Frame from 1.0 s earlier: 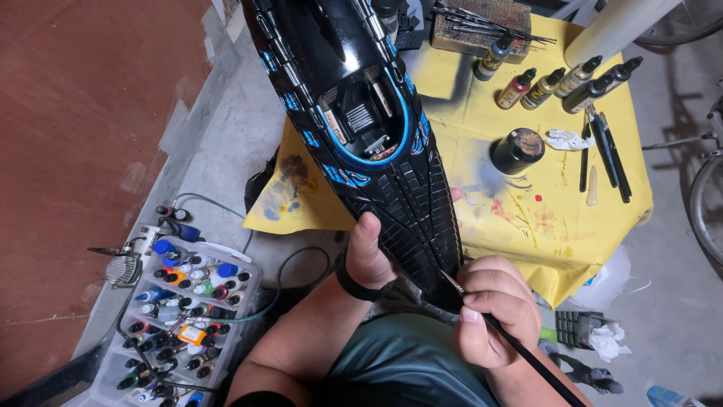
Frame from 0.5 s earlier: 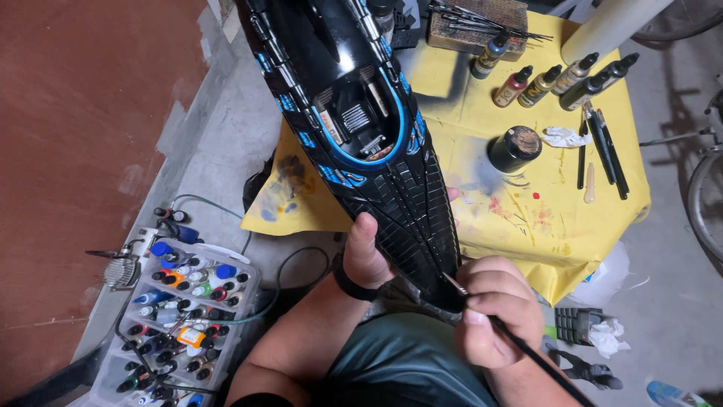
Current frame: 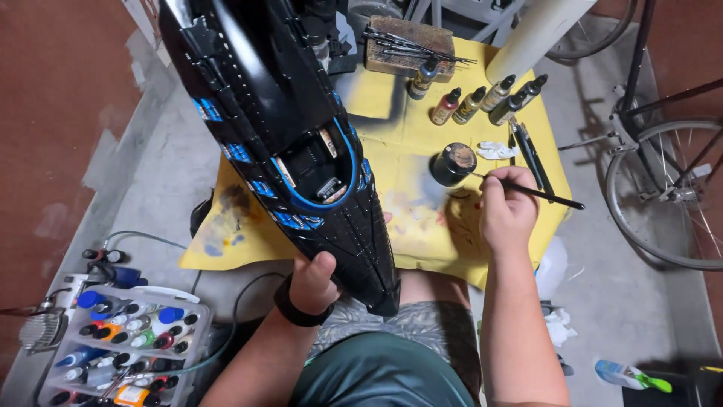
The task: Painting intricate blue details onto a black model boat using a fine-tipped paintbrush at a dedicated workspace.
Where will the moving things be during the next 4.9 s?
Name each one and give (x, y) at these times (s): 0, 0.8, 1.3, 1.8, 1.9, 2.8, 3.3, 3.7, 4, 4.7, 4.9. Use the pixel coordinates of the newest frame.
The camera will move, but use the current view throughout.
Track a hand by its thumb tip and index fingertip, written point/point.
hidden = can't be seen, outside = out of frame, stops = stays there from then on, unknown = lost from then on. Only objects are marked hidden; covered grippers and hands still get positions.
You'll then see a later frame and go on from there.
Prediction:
black model boat with blue details: (299, 153) (299, 157) (292, 166) (292, 169) (292, 168) (293, 168) (292, 169) (294, 169) (302, 159) stops
black fine-tipped paintbrush: (529, 191) (549, 246) (472, 356) (472, 353) (470, 352) (471, 351) (468, 349) (471, 350) (493, 337) (486, 356) (482, 353)
left hand: (332, 261)/(351, 192) (325, 248)/(348, 194) (313, 261)/(388, 215) (311, 264)/(383, 212) (312, 263)/(379, 208) (314, 264)/(369, 201) (315, 266)/(355, 193) (316, 266)/(360, 195) (310, 238)/(371, 196) (308, 236)/(377, 184) (309, 237)/(375, 187)
right hand: (493, 180)/(494, 176) (493, 223)/(502, 228) (431, 335)/(437, 329) (426, 324)/(431, 319) (424, 322)/(431, 318) (423, 321)/(430, 317) (418, 318)/(423, 314) (420, 320)/(425, 316) (438, 309)/(448, 305) (423, 319)/(429, 307) (422, 317)/(427, 308)

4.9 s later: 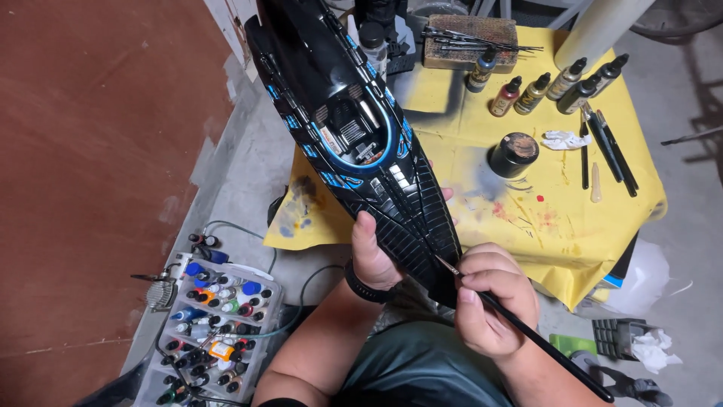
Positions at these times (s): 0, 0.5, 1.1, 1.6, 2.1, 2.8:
black fine-tipped paintbrush: (523, 327) (512, 324) (513, 327) (519, 327) (505, 323) (507, 324)
left hand: (363, 214)/(424, 172) (364, 219)/(440, 193) stops

